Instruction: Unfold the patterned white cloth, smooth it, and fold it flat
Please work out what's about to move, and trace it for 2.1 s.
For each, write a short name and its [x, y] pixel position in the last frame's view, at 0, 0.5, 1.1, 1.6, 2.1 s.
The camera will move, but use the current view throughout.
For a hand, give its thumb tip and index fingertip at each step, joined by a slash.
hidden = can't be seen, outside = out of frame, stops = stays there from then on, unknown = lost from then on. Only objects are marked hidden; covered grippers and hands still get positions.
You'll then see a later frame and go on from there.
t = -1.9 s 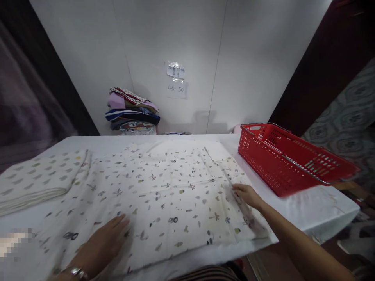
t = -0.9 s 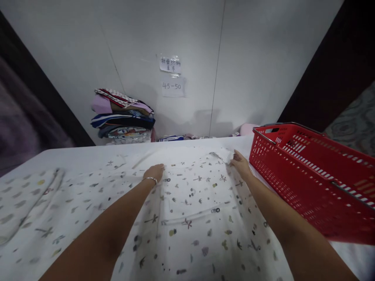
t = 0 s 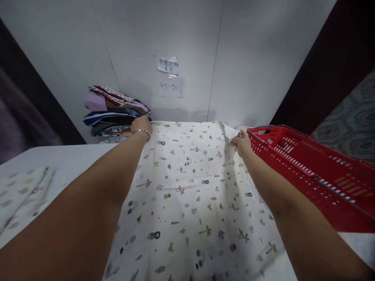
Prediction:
large white patterned cloth: [164, 207] [163, 213] [163, 206] [147, 193] [129, 218]
left hand: [152, 126]/[149, 127] [163, 151]/[163, 150] [167, 152]/[165, 147] [178, 210]/[184, 203] outside
right hand: [233, 140]/[240, 130] [228, 156]/[232, 154] [221, 152]/[224, 147] [243, 188]/[241, 181] [278, 229]/[274, 219]

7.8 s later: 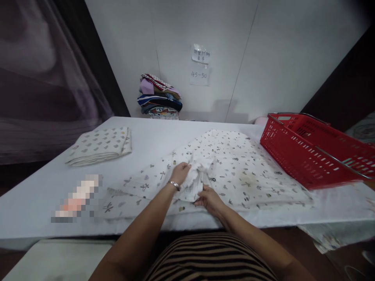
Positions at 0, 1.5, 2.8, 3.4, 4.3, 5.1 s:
large white patterned cloth: [223, 172] [215, 167] [212, 166] [213, 169] [201, 183] [196, 176]
left hand: [188, 166]/[189, 170] [182, 169]/[184, 172] [186, 181]/[191, 176] [191, 185]/[194, 177] [139, 190]/[142, 181] [118, 192]/[119, 188]
right hand: [196, 195]/[195, 189] [197, 178]/[193, 179] [193, 178]/[193, 180] [194, 179]/[192, 179] [192, 147]/[192, 146] [183, 92]/[187, 91]

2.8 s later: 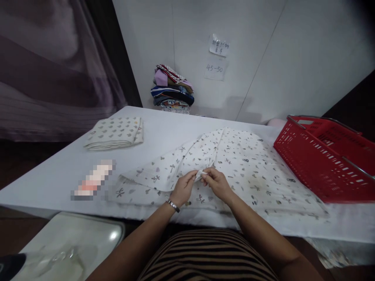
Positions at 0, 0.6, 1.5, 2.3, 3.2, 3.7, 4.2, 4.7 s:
large white patterned cloth: [223, 165] [224, 168] [210, 180] [206, 173] [191, 167] [187, 165] [189, 166] [193, 165]
left hand: [195, 177]/[199, 172] [200, 181]/[203, 173] [148, 179]/[152, 171] [128, 179]/[129, 175] [99, 201]/[102, 205] [99, 206]/[103, 208] [97, 214]/[104, 213] [124, 194]/[130, 184]
right hand: [203, 175]/[202, 176] [204, 176]/[201, 176] [206, 143]/[205, 143] [202, 84]/[206, 84] [173, 61]/[176, 61] [159, 75]/[163, 74] [180, 91]/[183, 90] [192, 94]/[193, 92]

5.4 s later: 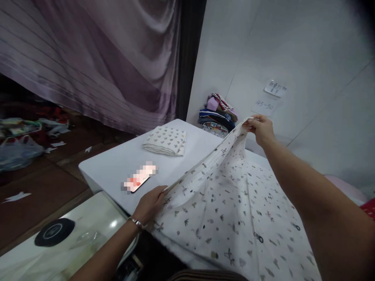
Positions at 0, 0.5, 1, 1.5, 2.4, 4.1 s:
large white patterned cloth: [240, 205] [240, 202] [241, 204] [235, 202] [229, 199] [207, 183]
left hand: [167, 190]/[171, 192] [161, 189]/[170, 184] [173, 195]/[170, 196] [166, 193]/[163, 198] [155, 187]/[152, 189] [152, 185]/[154, 185]
right hand: [248, 121]/[251, 119] [248, 115]/[251, 113] [247, 114]/[250, 112] [240, 114]/[244, 111] [233, 122]/[237, 120] [192, 135]/[194, 132]

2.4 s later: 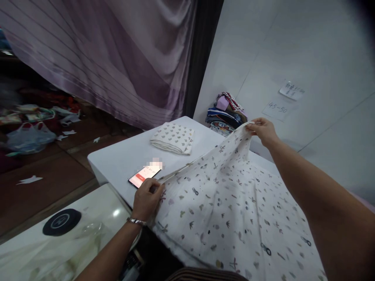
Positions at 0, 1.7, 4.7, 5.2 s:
large white patterned cloth: [240, 207] [214, 185] [225, 197] [245, 195]
right hand: [248, 125]/[253, 122] [201, 134]/[203, 131] outside unknown

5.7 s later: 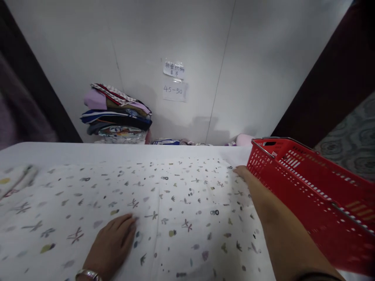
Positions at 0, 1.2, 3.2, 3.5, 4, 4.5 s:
large white patterned cloth: [149, 215] outside [101, 253] [99, 253] [95, 257] [93, 255]
left hand: [133, 229]/[135, 221] [151, 223]/[157, 222] [157, 203]/[156, 206] [153, 206]/[153, 209] [151, 209]/[150, 212] [149, 212]/[148, 212]
right hand: [233, 165]/[234, 164] [154, 228]/[150, 227] outside [230, 275]/[227, 275] outside [206, 265]/[203, 257]

